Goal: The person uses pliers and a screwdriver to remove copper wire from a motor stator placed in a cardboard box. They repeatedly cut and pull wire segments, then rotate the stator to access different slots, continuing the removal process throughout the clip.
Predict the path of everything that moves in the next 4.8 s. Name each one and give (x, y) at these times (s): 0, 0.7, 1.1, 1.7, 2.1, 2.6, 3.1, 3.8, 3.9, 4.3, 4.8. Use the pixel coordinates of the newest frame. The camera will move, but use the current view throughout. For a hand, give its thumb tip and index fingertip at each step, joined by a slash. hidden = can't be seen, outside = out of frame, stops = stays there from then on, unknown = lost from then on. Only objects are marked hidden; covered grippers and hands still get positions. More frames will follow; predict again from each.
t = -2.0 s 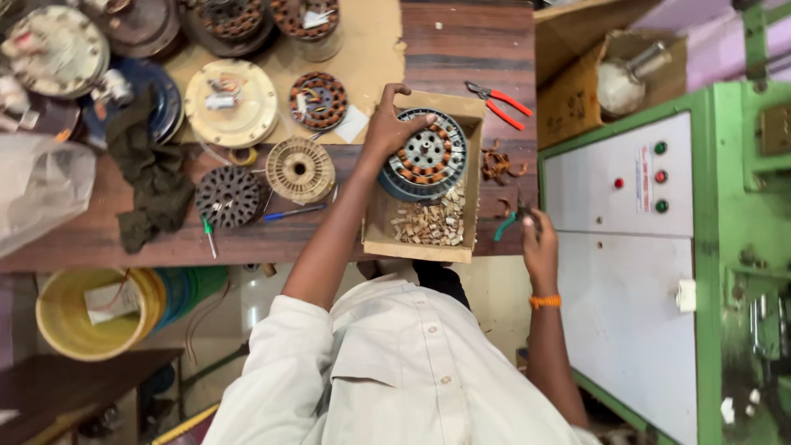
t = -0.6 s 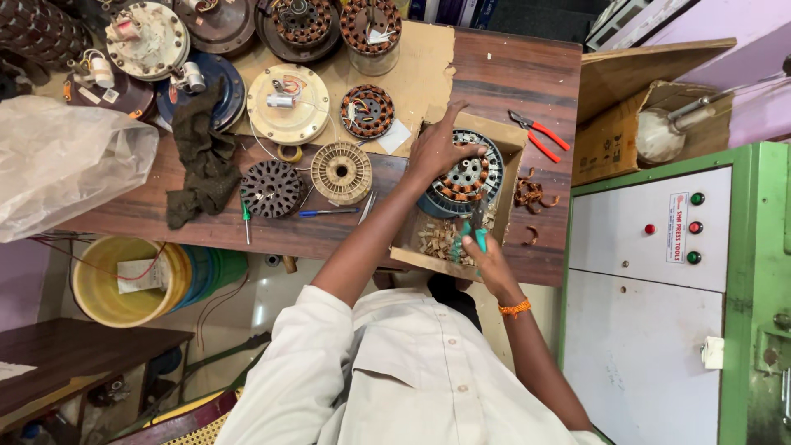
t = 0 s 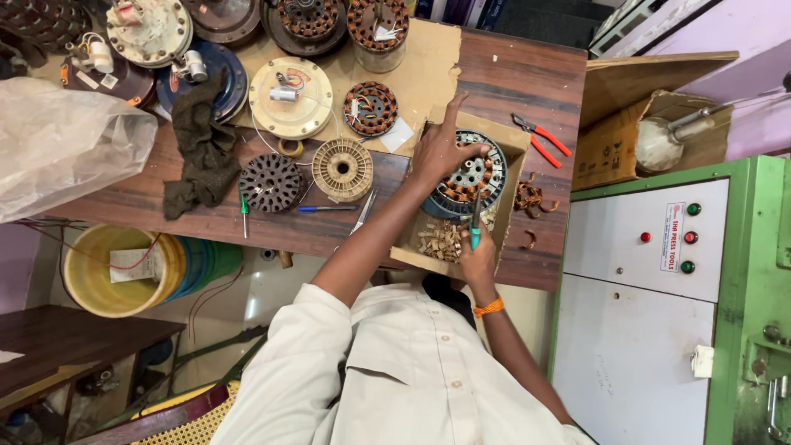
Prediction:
teal-handled pliers: (476, 225) (466, 235) (533, 272) (530, 242) (494, 232) (485, 231) (476, 236) (474, 230) (477, 241) (488, 239) (523, 253)
left hand: (489, 149)/(459, 89) (493, 153)/(470, 107) (486, 149)/(476, 129) (478, 145)/(461, 106) (478, 145)/(463, 101) (477, 144)/(451, 90) (480, 142)/(449, 87) (480, 144)/(448, 89) (480, 143)/(447, 89) (480, 143)/(448, 90) (477, 142)/(467, 117)
right hand: (459, 228)/(464, 225) (452, 244)/(452, 236) (521, 282)/(530, 296) (535, 250)/(544, 235) (493, 241)/(498, 226) (480, 235)/(489, 221) (464, 238)/(460, 246) (462, 232)/(467, 232) (470, 242)/(459, 247) (477, 244)/(481, 243) (507, 255)/(521, 269)

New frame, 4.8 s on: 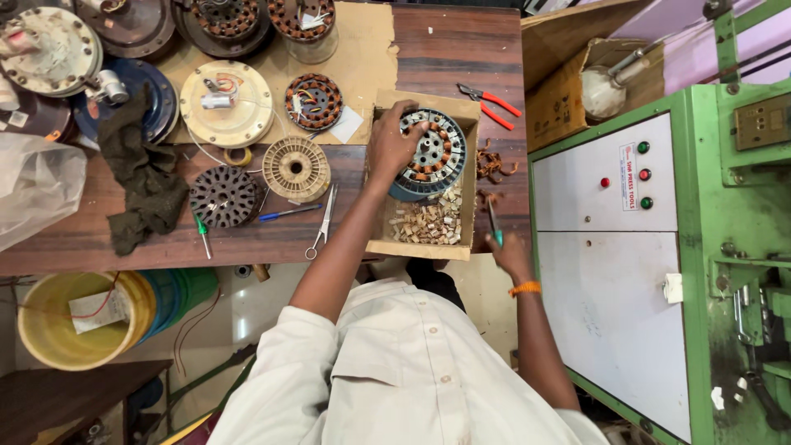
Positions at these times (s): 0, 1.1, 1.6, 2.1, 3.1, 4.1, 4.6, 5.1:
teal-handled pliers: (494, 226) (440, 217) (441, 217) (439, 214) (437, 233) (444, 235) (504, 216) (508, 233)
left hand: (427, 124)/(412, 101) (424, 121)/(401, 88) (424, 120)/(391, 81) (423, 122)/(387, 80) (428, 125)/(387, 85) (428, 122)/(395, 94) (347, 171)/(325, 155) (221, 234)/(187, 235)
right hand: (480, 231)/(495, 242) (434, 215)/(443, 194) (436, 221)/(445, 210) (425, 225)/(432, 215) (444, 226)/(437, 219) (434, 239)/(438, 227) (488, 220)/(499, 217) (521, 228)/(517, 219)

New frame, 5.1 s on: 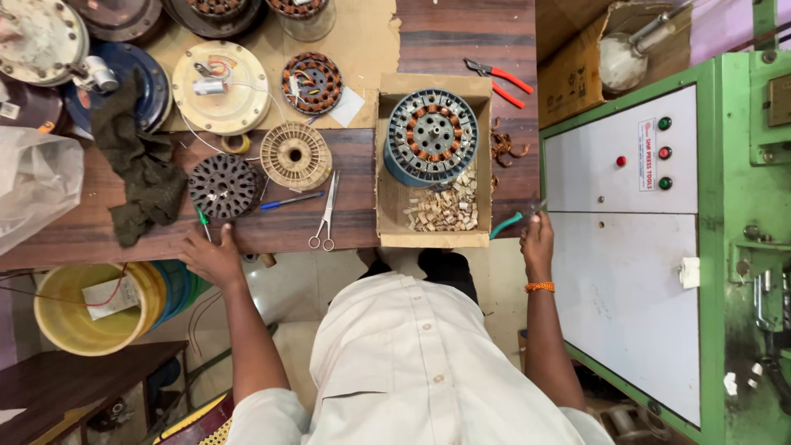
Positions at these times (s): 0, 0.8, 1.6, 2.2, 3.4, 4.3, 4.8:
green-handled screwdriver: (204, 224) (352, 200) (513, 128) hidden hidden (497, 144) (497, 144)
left hand: (226, 224)/(192, 226) (344, 219)/(341, 210) (409, 201)/(406, 191) (394, 217)/(389, 208) (421, 157)/(419, 144) (451, 171)/(421, 114) (421, 120)/(425, 122)
right hand: (533, 213)/(529, 203) (508, 184)/(506, 171) (514, 133)/(512, 123) (421, 180)/(389, 111) (440, 174)/(458, 93) (456, 166)/(451, 140) (450, 163)/(448, 126)

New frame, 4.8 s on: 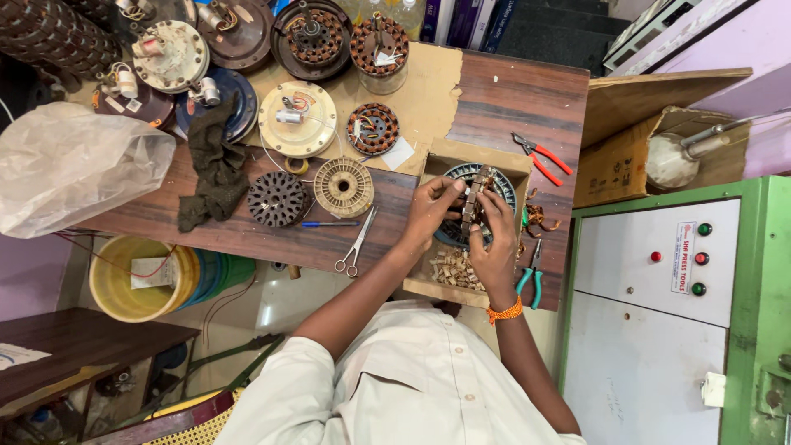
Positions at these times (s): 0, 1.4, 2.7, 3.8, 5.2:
left hand: (460, 182)/(464, 184) (452, 207)/(454, 192) (469, 225)/(462, 200) (451, 201)/(454, 198) (468, 233)/(457, 204)
right hand: (477, 226)/(481, 193) (475, 245)/(469, 208) (476, 246)/(478, 209) (478, 239)/(492, 205) (486, 247)/(472, 221)

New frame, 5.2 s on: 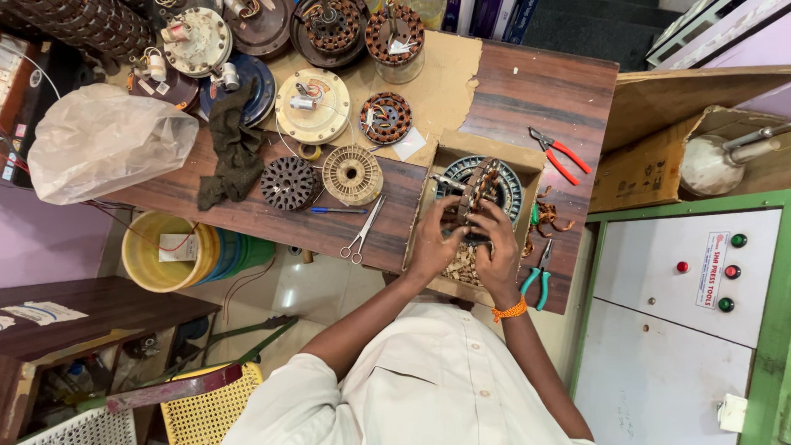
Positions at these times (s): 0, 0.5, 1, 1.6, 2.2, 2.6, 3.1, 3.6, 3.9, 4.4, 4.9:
left hand: (469, 228)/(459, 197) (458, 213)/(459, 172) (464, 217)/(449, 167) (466, 234)/(460, 186) (435, 176)/(429, 160) (464, 250)/(447, 205) (446, 204)/(450, 193) (448, 210)/(448, 193) (452, 211)/(453, 192) (451, 205)/(455, 199) (447, 205)/(452, 200)
right hand: (486, 243)/(472, 215) (485, 242)/(470, 191) (481, 245)/(489, 198) (492, 254)/(476, 227) (558, 281)/(557, 269) (536, 264)/(531, 254) (531, 254)/(526, 244) (470, 233)/(470, 211) (470, 233)/(467, 212) (472, 237)/(474, 214) (474, 241)/(475, 220)

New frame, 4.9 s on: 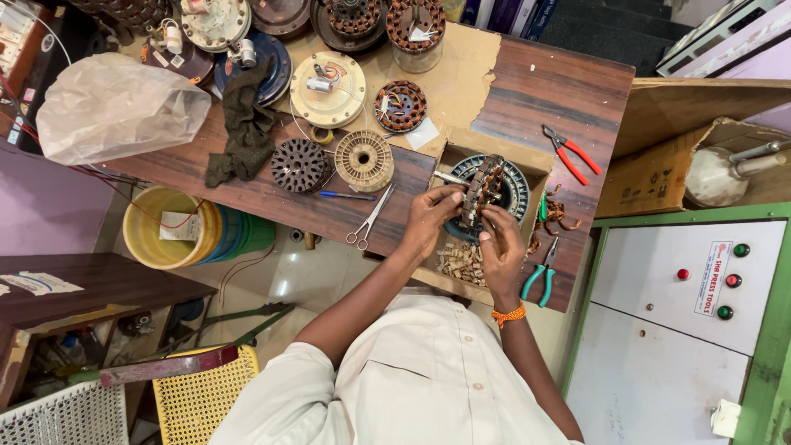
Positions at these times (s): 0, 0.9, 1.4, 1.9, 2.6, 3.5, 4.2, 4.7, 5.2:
left hand: (457, 196)/(462, 191) (455, 216)/(459, 201) (452, 213)/(453, 209) (452, 220)/(456, 213) (435, 174)/(433, 162) (466, 193)/(466, 176) (456, 192)/(461, 181) (462, 193)/(468, 188) (468, 194)/(469, 195)
right hand: (483, 233)/(485, 212) (474, 238)/(472, 217) (473, 242)/(480, 213) (474, 241)/(475, 218) (532, 248)/(530, 234) (487, 227)/(487, 207) (469, 232)/(474, 194) (471, 238)/(480, 198) (470, 241)/(482, 198)

